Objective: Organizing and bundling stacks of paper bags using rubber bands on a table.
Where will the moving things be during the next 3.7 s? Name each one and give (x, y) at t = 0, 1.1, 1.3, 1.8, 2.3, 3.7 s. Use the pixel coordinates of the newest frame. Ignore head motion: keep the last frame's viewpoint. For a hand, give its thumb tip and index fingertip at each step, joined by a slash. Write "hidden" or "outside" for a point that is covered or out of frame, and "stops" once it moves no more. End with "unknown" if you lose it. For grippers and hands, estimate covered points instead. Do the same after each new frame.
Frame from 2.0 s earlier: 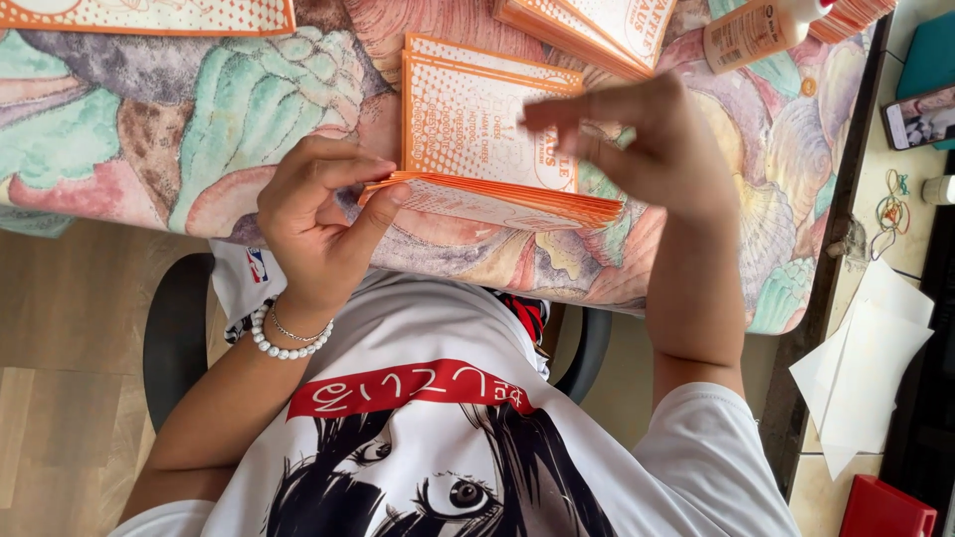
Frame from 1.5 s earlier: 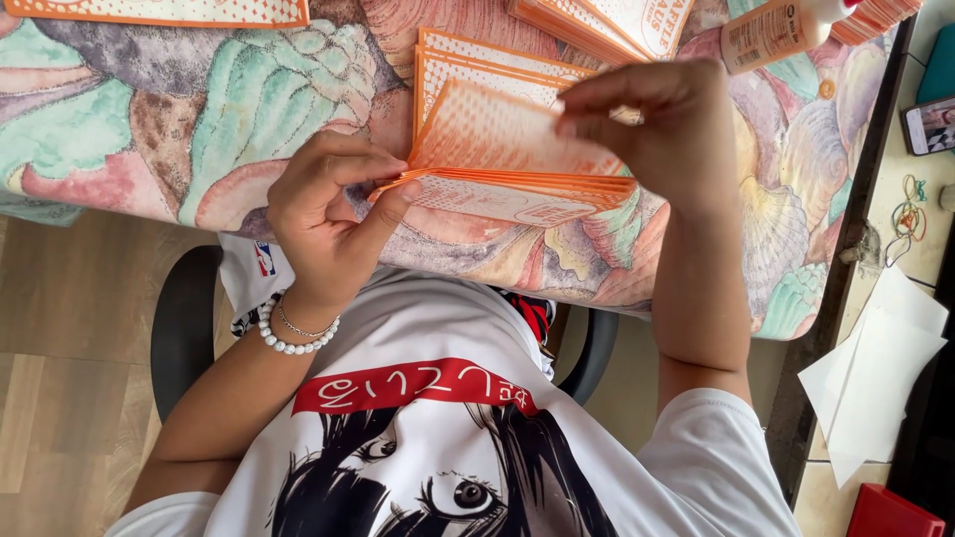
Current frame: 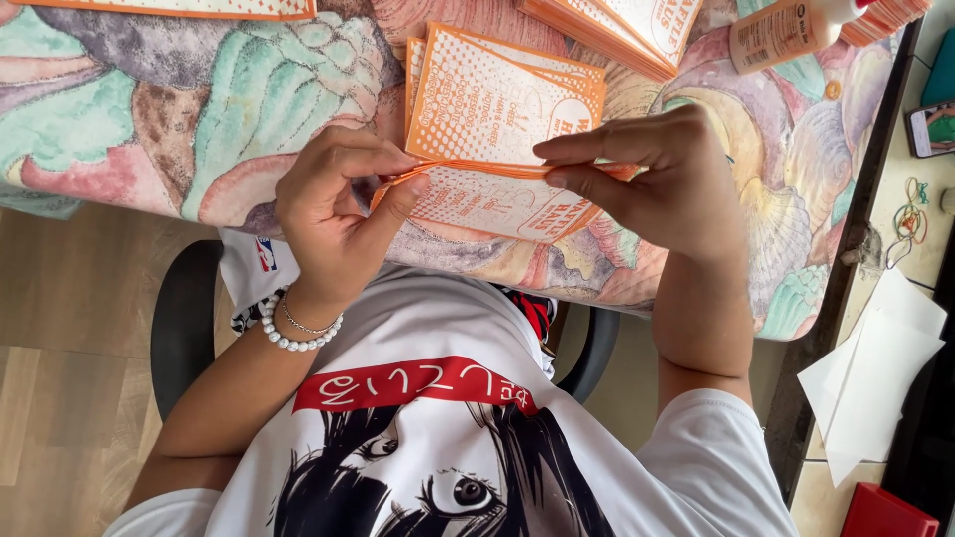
stack of orange-and-white paper bags: (500, 197) (505, 178) (495, 185) (480, 156) (505, 126) (498, 138)
left hand: (420, 170)/(400, 167) (418, 167)/(406, 165) (417, 167)/(407, 162) (428, 126)/(392, 100) (442, 112)/outside (448, 136)/(459, 54)
right hand: (548, 172)/(546, 151) (593, 79)/(576, 50) (553, 162)/(551, 132) (619, 71)/(635, 19) (538, 186)/(617, 114) (581, 159)/(549, 81)

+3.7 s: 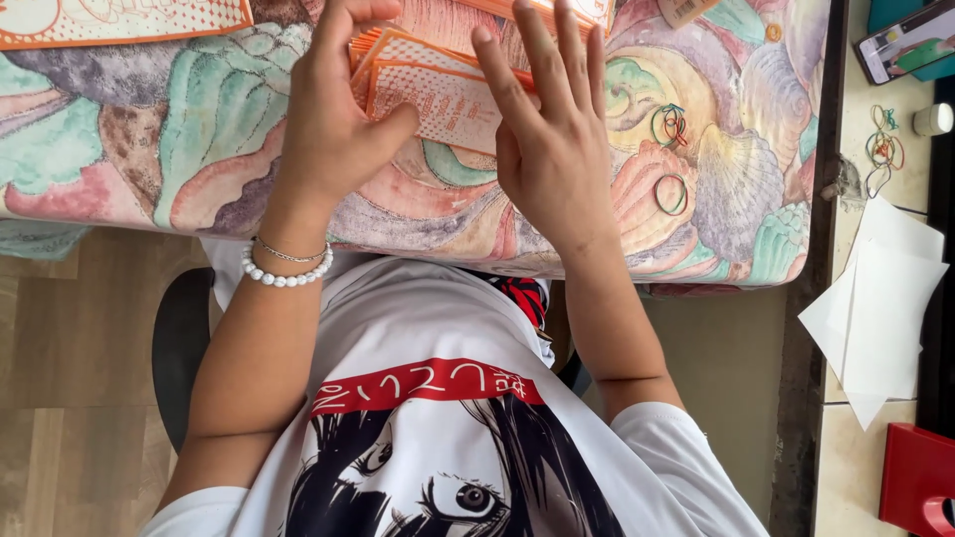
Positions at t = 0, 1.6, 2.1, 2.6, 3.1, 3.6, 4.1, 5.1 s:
stack of orange-and-white paper bags: (445, 98) (516, 101) stops
nested Waffle Haus paper bag sheets: (122, 19) hidden (220, 100) (218, 116) (248, 143) (174, 116) (238, 128) (354, 125)
right hand: (531, 112)/(482, 38) (447, 52)/(420, 7) (305, 110)/(307, 43) (328, 267)/(271, 210) (337, 181)/(340, 109) (374, 128)/(347, 55) (375, 133)/(346, 63) (381, 159)/(487, 47)

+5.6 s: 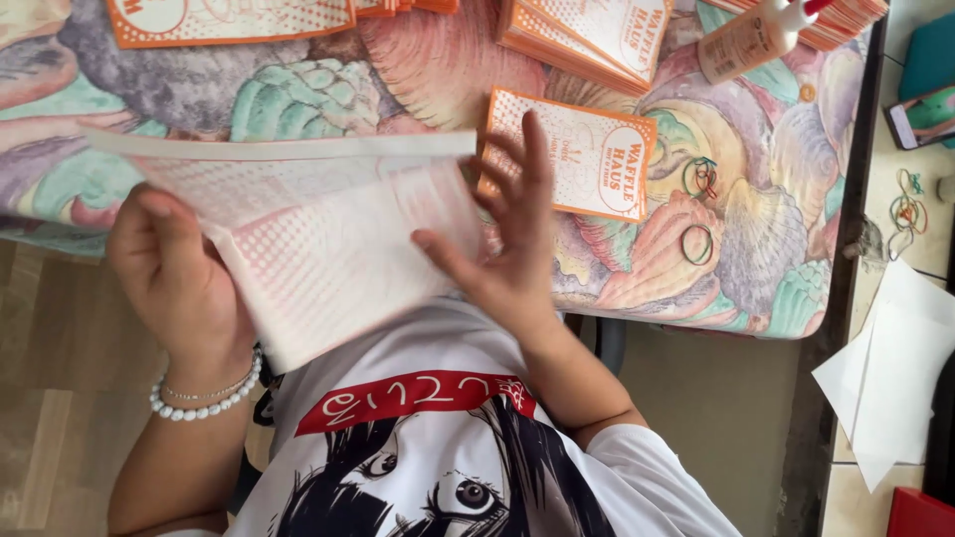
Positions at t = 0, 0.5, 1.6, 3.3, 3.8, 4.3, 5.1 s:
nested Waffle Haus paper bag sheets: (336, 231) (352, 235) (186, 198) (320, 203) (320, 203) (320, 203) hidden
nested Waffle Haus paper bag sheets: hidden hidden hidden (101, 9) (356, 122) (401, 225) (387, 157)
left hand: (165, 197)/(184, 232) (252, 220)/(265, 248) (130, 137)/(159, 158) outside/(25, 32) (182, 98)/(198, 62) (322, 198)/(325, 187) (229, 157)/(236, 155)
right hand: (420, 233)/(532, 121) (461, 183)/(484, 143) (395, 129)/(438, 159) (522, 91)/(504, 35) (457, 182)/(452, 147) (480, 184)/(509, 154) (505, 118)/(514, 89)

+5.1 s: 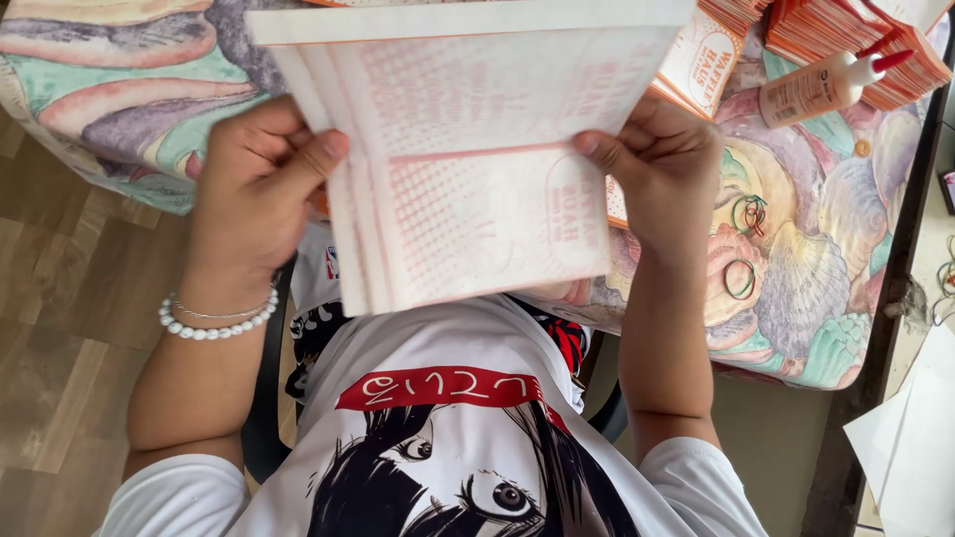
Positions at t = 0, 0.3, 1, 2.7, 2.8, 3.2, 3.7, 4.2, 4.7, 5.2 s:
nested Waffle Haus paper bag sheets: (470, 154) (461, 145) (364, 132) hidden (197, 146) (439, 181) (435, 211) stops
nested Waffle Haus paper bag sheets: hidden hidden hidden hidden hidden (391, 2) outside (389, 24) (472, 157) (480, 139)
left hand: (335, 134)/(337, 135) (69, 73)/(50, 53) (207, 106)/(196, 99) unknown
right hand: (581, 133)/(592, 108) (553, 95)/(608, 115) (577, 118)/(543, 94) (539, 162)/(491, 174) (553, 168)/(492, 177) (644, 107)/(602, 82) (472, 16)/(477, 21) (443, 91)/(419, 47) (567, 234)/(563, 155) (547, 171)/(546, 171)

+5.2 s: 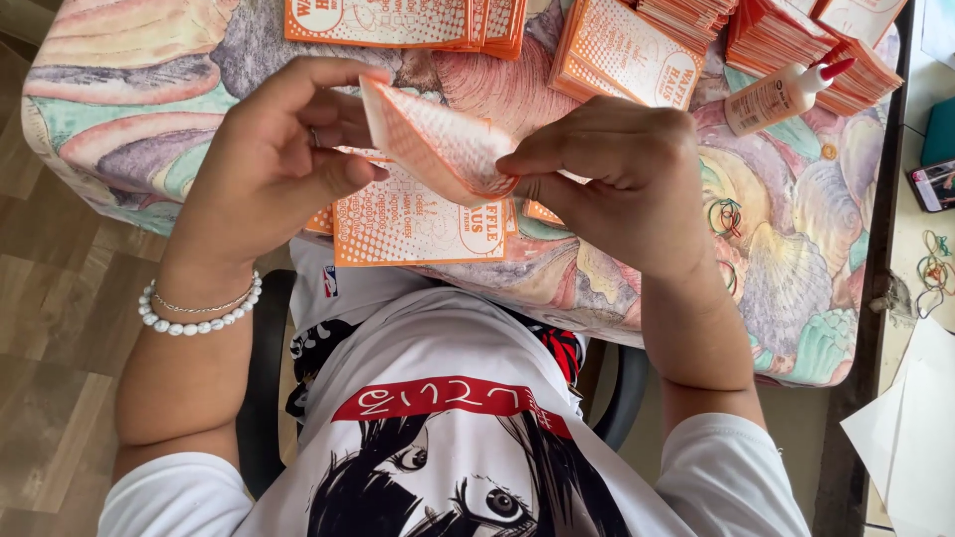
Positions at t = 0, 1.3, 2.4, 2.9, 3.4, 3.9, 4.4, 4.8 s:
nested Waffle Haus paper bag sheets: (440, 145) (323, 165) (252, 150) (360, 150) (388, 185) (412, 213) (393, 220) (393, 220)
nested Waffle Haus paper bag sheets: (380, 18) (380, 18) (380, 18) (380, 18) (380, 18) (380, 18) (367, 9) (420, 89)
left hand: (363, 158)/(375, 93) (227, 166)/(227, 162) (156, 146)/(148, 131) (166, 131)/(182, 127) unknown
right hand: (505, 172)/(505, 172) (467, 144)/(466, 107) (477, 187)/(475, 109) (500, 127)/(502, 132) (512, 188)/(468, 173) (465, 64)/(470, 27) (430, 59)/(431, 60) (453, 197)/(432, 172)

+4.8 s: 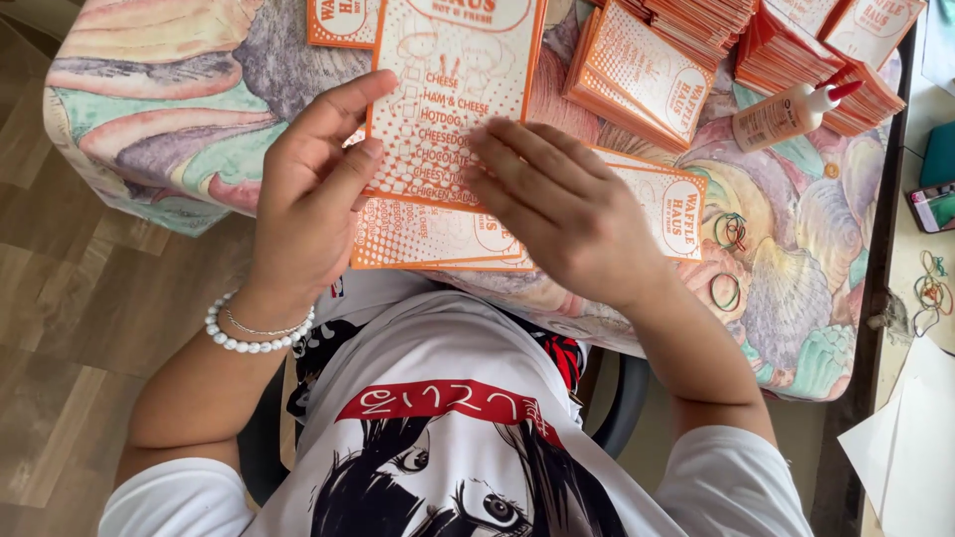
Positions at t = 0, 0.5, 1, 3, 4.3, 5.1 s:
nested Waffle Haus paper bag sheets: (452, 92) (465, 237) (452, 143) (442, 219) hidden hidden
thick stack of orange-and-white paper bags: hidden hidden hidden (437, 194) (433, 164) (436, 147)
left hand: (384, 140)/(390, 78) (420, 189)/(443, 164) (347, 119)/(362, 125) unknown
right hand: (480, 200)/(461, 175) (508, 173)/(533, 150) (568, 113)/(613, 64) (475, 215)/(470, 112) (489, 177)/(531, 76) (524, 164)/(573, 65)

